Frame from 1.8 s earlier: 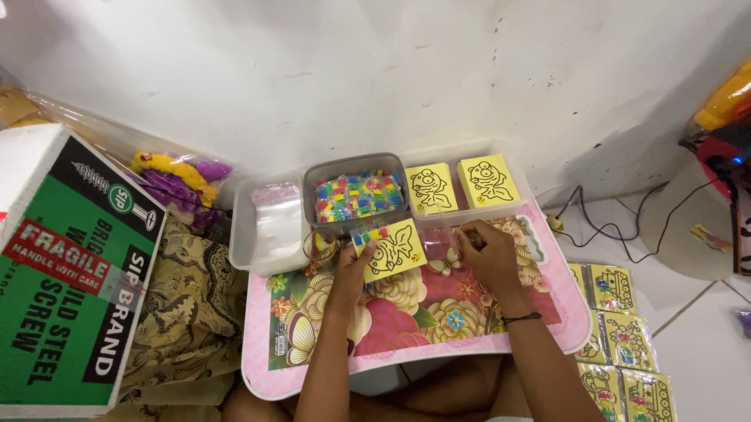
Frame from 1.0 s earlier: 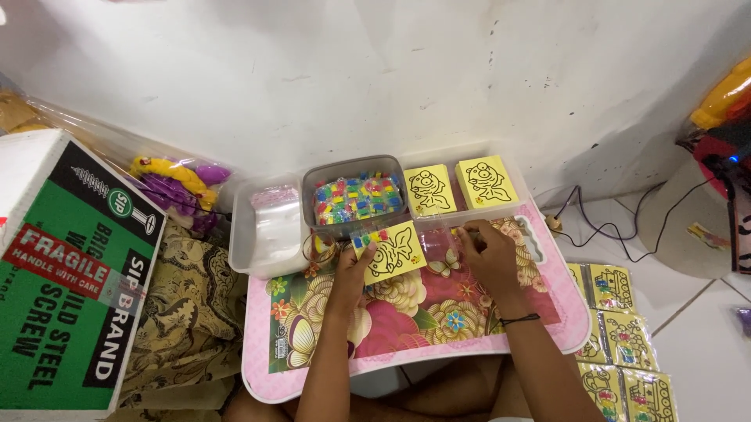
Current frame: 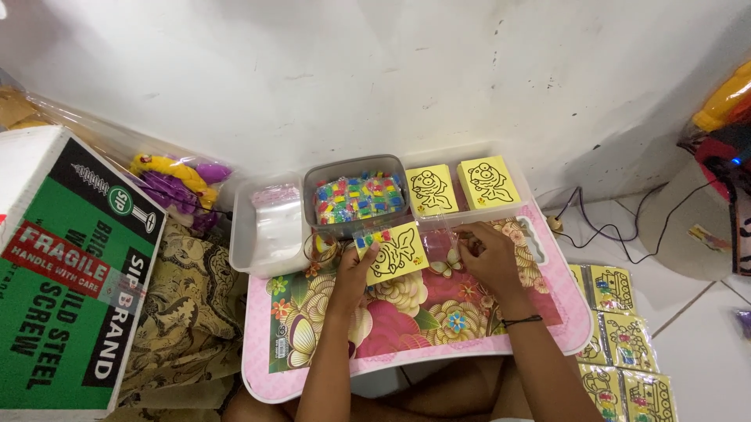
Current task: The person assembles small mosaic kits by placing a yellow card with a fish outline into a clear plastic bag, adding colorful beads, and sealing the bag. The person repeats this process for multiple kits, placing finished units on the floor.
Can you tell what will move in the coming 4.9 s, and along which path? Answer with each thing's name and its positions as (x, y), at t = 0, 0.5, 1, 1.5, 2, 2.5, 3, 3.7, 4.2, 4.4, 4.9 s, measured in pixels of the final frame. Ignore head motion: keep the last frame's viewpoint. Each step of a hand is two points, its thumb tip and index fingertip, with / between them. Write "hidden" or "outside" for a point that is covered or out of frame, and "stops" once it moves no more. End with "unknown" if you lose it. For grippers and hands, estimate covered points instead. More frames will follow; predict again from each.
clear plastic bag: (440, 246) (440, 245) (440, 245) (441, 245) (439, 245) (441, 251) (442, 256) (442, 264) stops
left hand: (372, 246)/(382, 257) (374, 245)/(382, 258) (372, 246)/(383, 256) (375, 245)/(382, 257) (370, 245)/(379, 257) (376, 249)/(385, 259) (384, 259)/(391, 267) (386, 267)/(391, 264) stops
right hand: (461, 246)/(453, 234) (461, 241)/(460, 236) (459, 236)/(463, 237) (458, 239)/(464, 238) (457, 236)/(472, 217) (452, 238)/(457, 230) (423, 264)/(428, 252) (429, 260)/(429, 250) (420, 270)/(413, 264) (418, 272)/(411, 269) (421, 264)/(407, 253)

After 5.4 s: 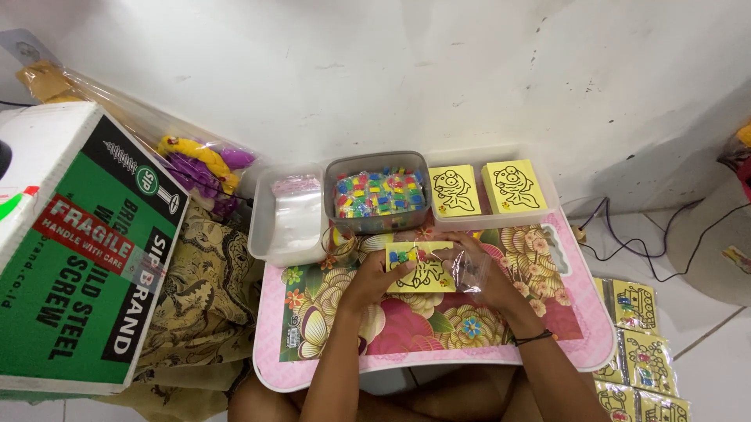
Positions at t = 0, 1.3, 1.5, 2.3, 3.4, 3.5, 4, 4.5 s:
yellow fish card with colorful bead packet: (420, 267) (417, 262) (418, 262) (418, 261) (412, 247) (412, 243) (449, 250) (438, 260)
clear plastic bag: (460, 270) (456, 267) (456, 267) (454, 266) (426, 242) (422, 238) (450, 241) (439, 254)
left hand: (408, 265)/(414, 260) (406, 264)/(410, 260) (406, 264)/(410, 260) (406, 265)/(413, 259) (402, 249)/(405, 244) (404, 243)/(406, 245) (436, 260)/(435, 268) (424, 261)/(420, 254)
right hand: (446, 267)/(437, 240) (448, 265)/(430, 268) (449, 265)/(431, 267) (448, 263)/(432, 264) (474, 252)/(477, 259) (448, 271)/(445, 256) (470, 249)/(466, 240) (458, 253)/(457, 244)

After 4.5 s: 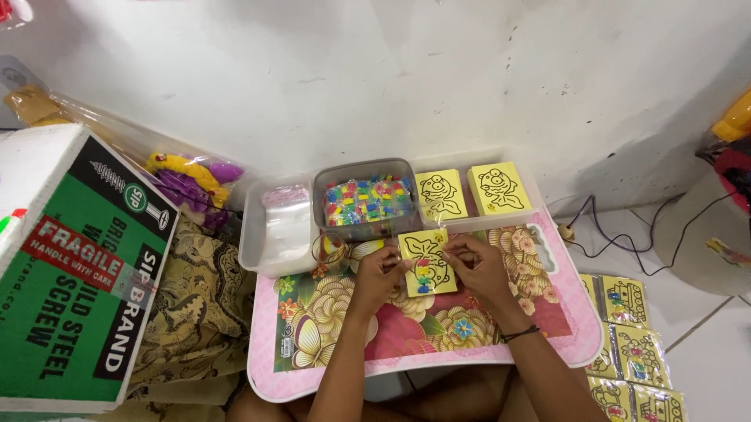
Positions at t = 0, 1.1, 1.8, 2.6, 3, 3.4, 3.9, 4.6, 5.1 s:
yellow fish card with colorful bead packet: (427, 261) (427, 270) (425, 273) stops
clear plastic bag: (427, 256) (427, 265) (425, 269) (422, 274) (422, 273) (428, 273) stops
left hand: (413, 263)/(409, 257) (405, 256)/(406, 242) (396, 252)/(394, 242) (392, 245)/(398, 246) (391, 246)/(399, 251) (385, 245)/(398, 245) (396, 248)/(401, 258) stops
right hand: (445, 254)/(445, 245) (447, 256)/(449, 225) (443, 257)/(439, 231) (448, 248)/(441, 248) stops

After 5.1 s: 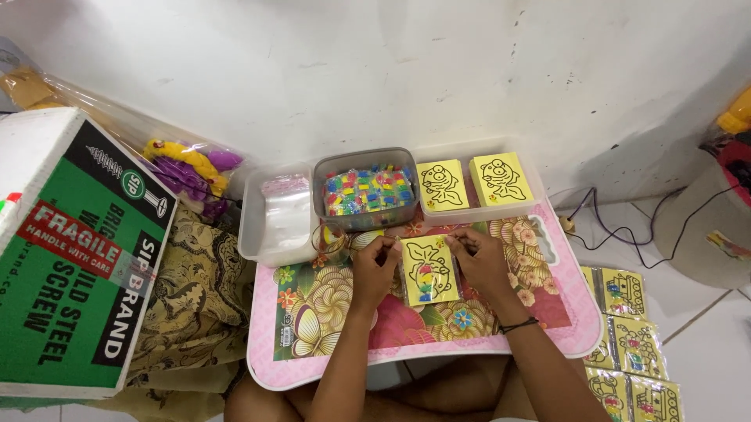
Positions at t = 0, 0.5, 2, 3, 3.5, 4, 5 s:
yellow fish card with colorful bead packet: (429, 270) (426, 270) (425, 265) (427, 262) (429, 256) (433, 253) (449, 247)
clear plastic bag: (429, 268) (426, 270) (425, 265) (427, 262) (429, 256) (433, 253) (449, 247)
left hand: (395, 242)/(402, 253) (392, 238)/(394, 259) (425, 256)/(422, 238) (423, 254)/(414, 233) (399, 247)/(393, 228) (406, 252)/(407, 250) (404, 249)/(409, 256)
right hand: (448, 239)/(445, 241) (444, 245)/(444, 243) (426, 255)/(426, 241) (441, 254)/(443, 213) (453, 241)/(461, 210) (455, 239)/(465, 210) (470, 235)/(481, 211)

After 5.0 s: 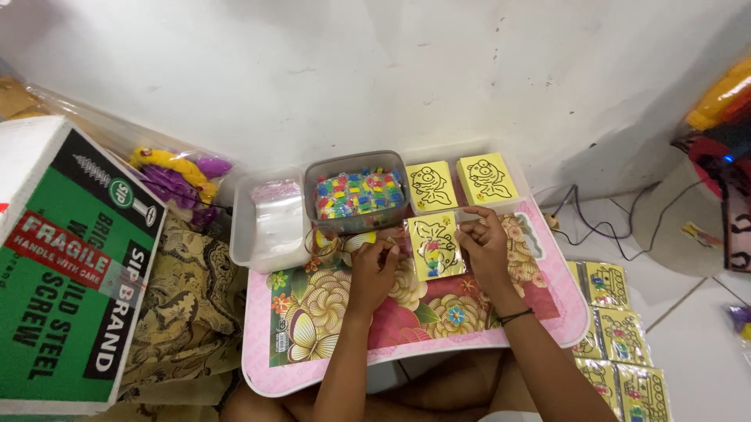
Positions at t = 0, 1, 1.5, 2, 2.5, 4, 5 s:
yellow fish card with colorful bead packet: (437, 245) (701, 378) (681, 373) (669, 364) (622, 276) (572, 263) (578, 270)
clear plastic bag: (437, 245) (701, 378) (681, 373) (669, 364) (622, 276) (572, 263) (578, 270)
left hand: (393, 248)/(398, 255) (420, 263)/(417, 258) (412, 258)/(406, 255) (406, 262)/(404, 258) (398, 268)/(396, 267) stops
right hand: (457, 232)/(466, 209) (722, 378)/(721, 370) (703, 373)/(717, 373) (691, 364)/(678, 365) (628, 273)/(630, 273) (549, 271)/(553, 255) (586, 280)/(595, 267)

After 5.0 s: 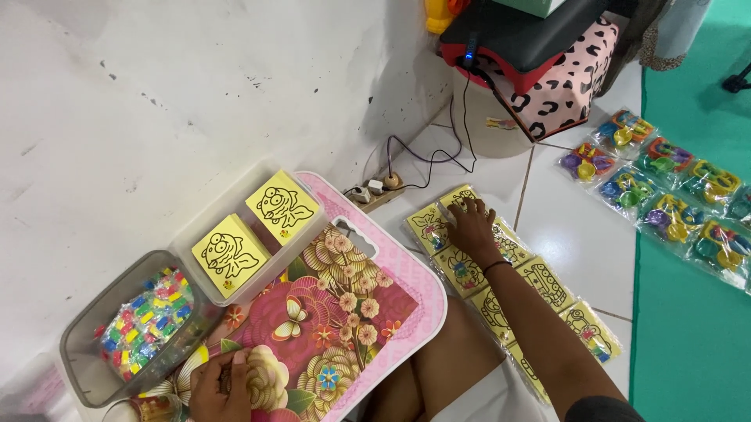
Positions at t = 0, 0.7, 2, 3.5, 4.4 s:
left hand: (244, 361)/(243, 359) (246, 360)/(245, 357) (250, 357)/(248, 353) (239, 361)/(241, 356) (178, 415)/(183, 398)
right hand: (450, 226)/(451, 207) (452, 228)/(450, 207) (481, 244)/(471, 225) (396, 217)/(393, 192) (243, 350)/(241, 345)

